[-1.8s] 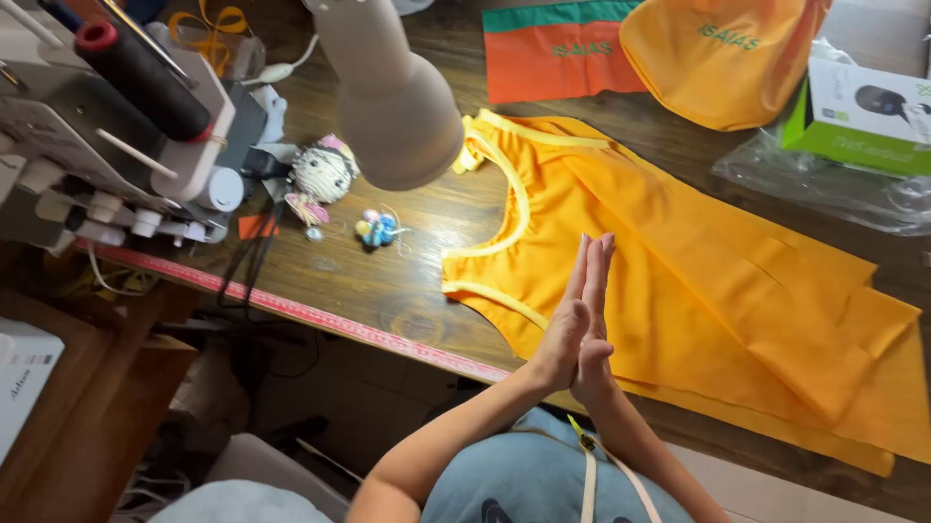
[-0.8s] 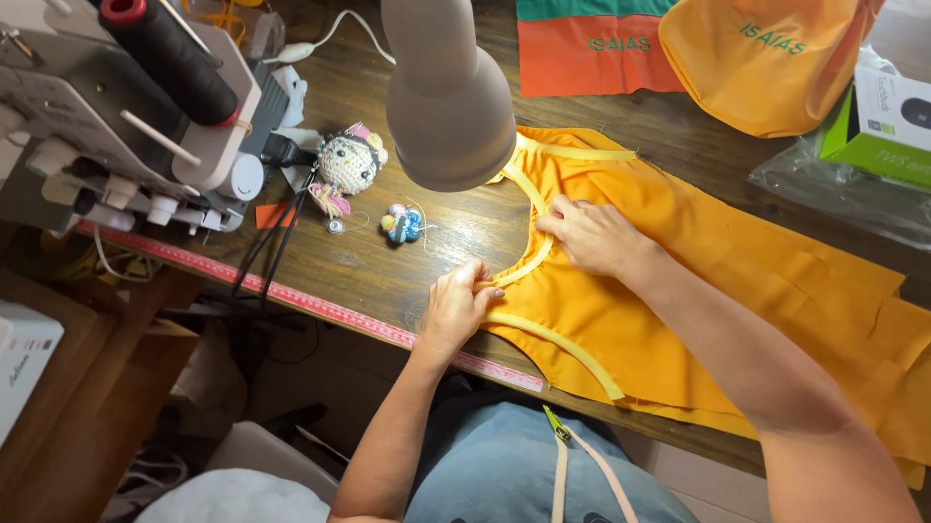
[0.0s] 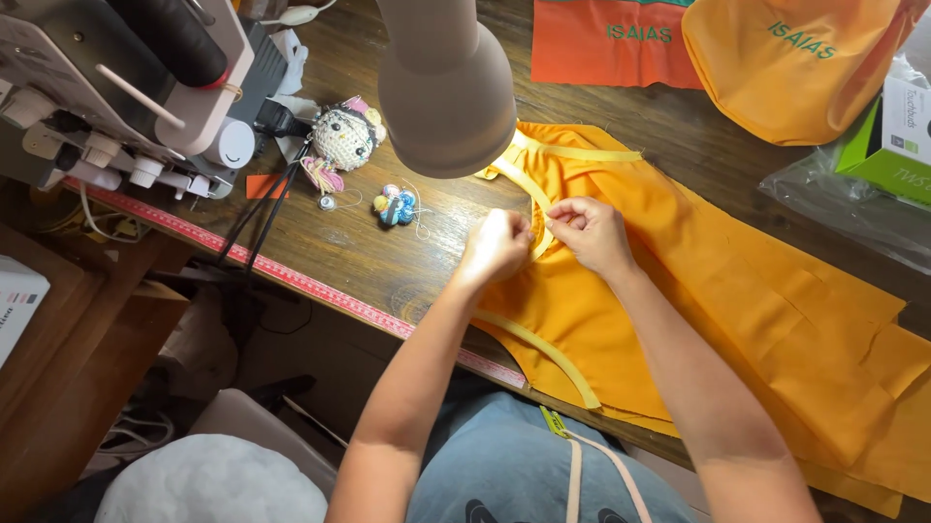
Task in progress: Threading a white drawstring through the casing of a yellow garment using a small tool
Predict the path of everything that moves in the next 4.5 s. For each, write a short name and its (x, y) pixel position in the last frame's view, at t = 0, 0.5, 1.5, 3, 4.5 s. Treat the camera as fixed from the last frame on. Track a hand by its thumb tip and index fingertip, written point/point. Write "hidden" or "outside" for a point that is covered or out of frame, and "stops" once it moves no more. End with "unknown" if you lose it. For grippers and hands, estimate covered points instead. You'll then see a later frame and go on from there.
yellow sleeveless garment: (698, 298) (689, 297) (681, 299) (674, 305) (709, 324)
left hand: (533, 236)/(532, 237) (527, 239)/(519, 214) (524, 243)/(520, 218) (522, 244)/(520, 220) (632, 351)/(607, 256)
right hand: (551, 228)/(549, 215) (534, 244)/(543, 234) (548, 244)/(545, 239) (538, 237)/(539, 240) (599, 456)/(533, 411)

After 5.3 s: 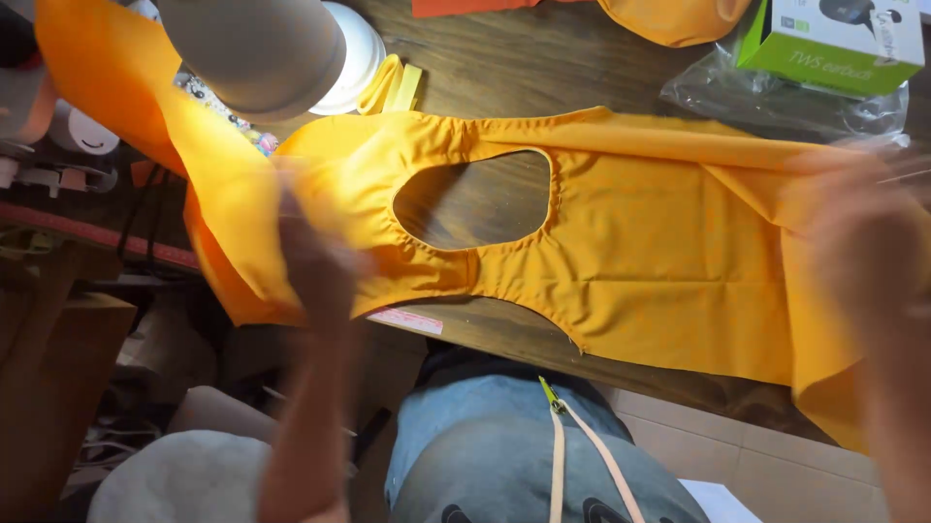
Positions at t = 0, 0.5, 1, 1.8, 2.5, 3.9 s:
yellow sleeveless garment: (582, 254) (574, 256) (564, 265) (656, 245) (686, 241) (555, 225)
left hand: (330, 210)/(315, 175) (556, 386)/(567, 317) (467, 312)/(429, 315) unknown
right hand: (811, 204)/(800, 179) (668, 182)/(702, 150) (452, 164)/(445, 153) unknown

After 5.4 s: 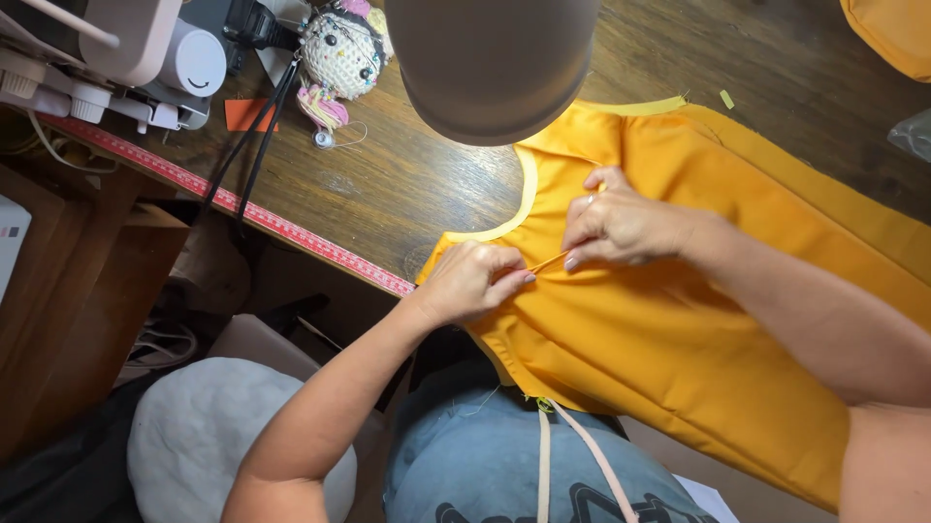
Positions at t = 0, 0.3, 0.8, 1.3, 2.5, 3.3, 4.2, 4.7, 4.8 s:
yellow sleeveless garment: (691, 312) (701, 304) (712, 316) (727, 299) (714, 282) (713, 274) (732, 275) (730, 274) (731, 268)
green thread snips on a white cord: (541, 404) (541, 404) (541, 404) (541, 404) (541, 404) (541, 404) (620, 387) (674, 375) (710, 314)
left hand: (529, 276)/(518, 280) (537, 271)/(528, 267) (576, 284)/(594, 259) (581, 230)/(586, 225) (628, 197)/(605, 214) (610, 179)/(610, 195) (610, 173)/(616, 181) (608, 178)/(611, 179) (605, 180)/(610, 185)
right hand: (563, 270)/(568, 264) (585, 249)/(582, 239) (583, 178)/(577, 167) (630, 207)/(628, 183) (585, 129)/(591, 114) (604, 74)/(623, 86) (535, 371)/(535, 387) (660, 396)/(672, 379) (698, 334)/(719, 326)

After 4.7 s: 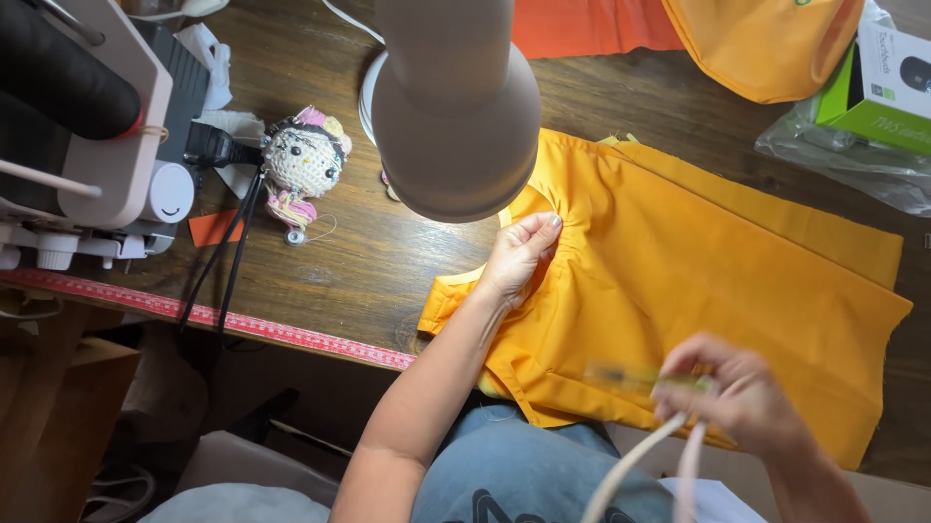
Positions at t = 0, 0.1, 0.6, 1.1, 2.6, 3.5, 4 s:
yellow sleeveless garment: (676, 283) (675, 277) (691, 303) (676, 297) (671, 275) (674, 281) (665, 284)
green thread snips on a white cord: (662, 381) (675, 320) (604, 240) (609, 232) (609, 232) (613, 231) (616, 260)
right hand: (655, 402)/(661, 384) (669, 340)/(684, 329) (600, 244)/(601, 251) (604, 223)/(617, 239) (602, 230)/(609, 240) (603, 229)/(610, 240) (605, 259)/(610, 268)

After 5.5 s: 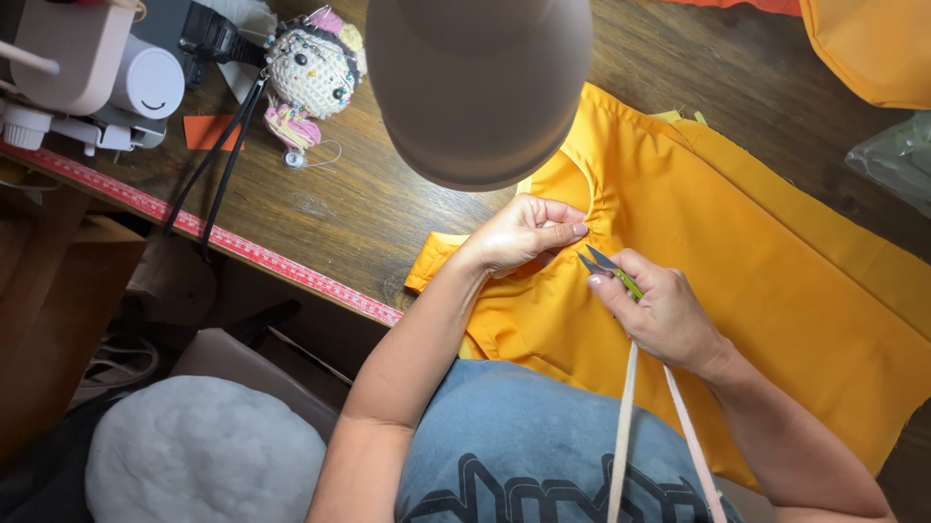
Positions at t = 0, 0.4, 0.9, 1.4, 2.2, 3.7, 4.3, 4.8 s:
green thread snips on a white cord: (611, 272) (600, 271) (604, 278) (605, 279) (599, 274) (598, 279) (592, 276) (595, 286)
left hand: (578, 229)/(588, 227) (579, 229)/(587, 227) (580, 227)/(588, 225) (585, 227)/(593, 226) (583, 227)/(593, 227) (563, 251)/(567, 225) (563, 253)/(558, 225) (564, 251)/(558, 224)
right hand: (603, 276)/(605, 292) (593, 273)/(613, 298) (597, 284)/(623, 312) (597, 284)/(621, 312) (587, 279)/(608, 309) (585, 280)/(604, 315) (586, 276)/(598, 312) (588, 296)/(604, 324)

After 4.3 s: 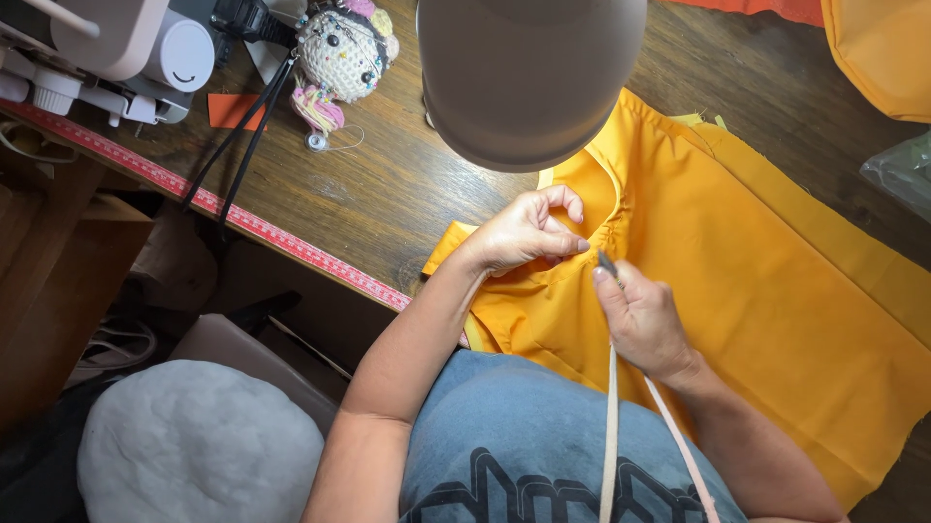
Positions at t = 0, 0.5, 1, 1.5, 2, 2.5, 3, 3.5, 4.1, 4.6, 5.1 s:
green thread snips on a white cord: (610, 270) (611, 280) (609, 278) (600, 279) (615, 280) (610, 277) (622, 277) (655, 252) (605, 267) (645, 270) (619, 284)
right hand: (603, 270)/(614, 306) (605, 290)/(619, 319) (605, 286)/(615, 316) (591, 281)/(609, 311) (605, 283)/(626, 318) (600, 280)/(619, 313) (613, 279)/(627, 315) (632, 257)/(627, 292) (592, 257)/(599, 261) (621, 262)/(619, 272) (616, 283)/(611, 302)

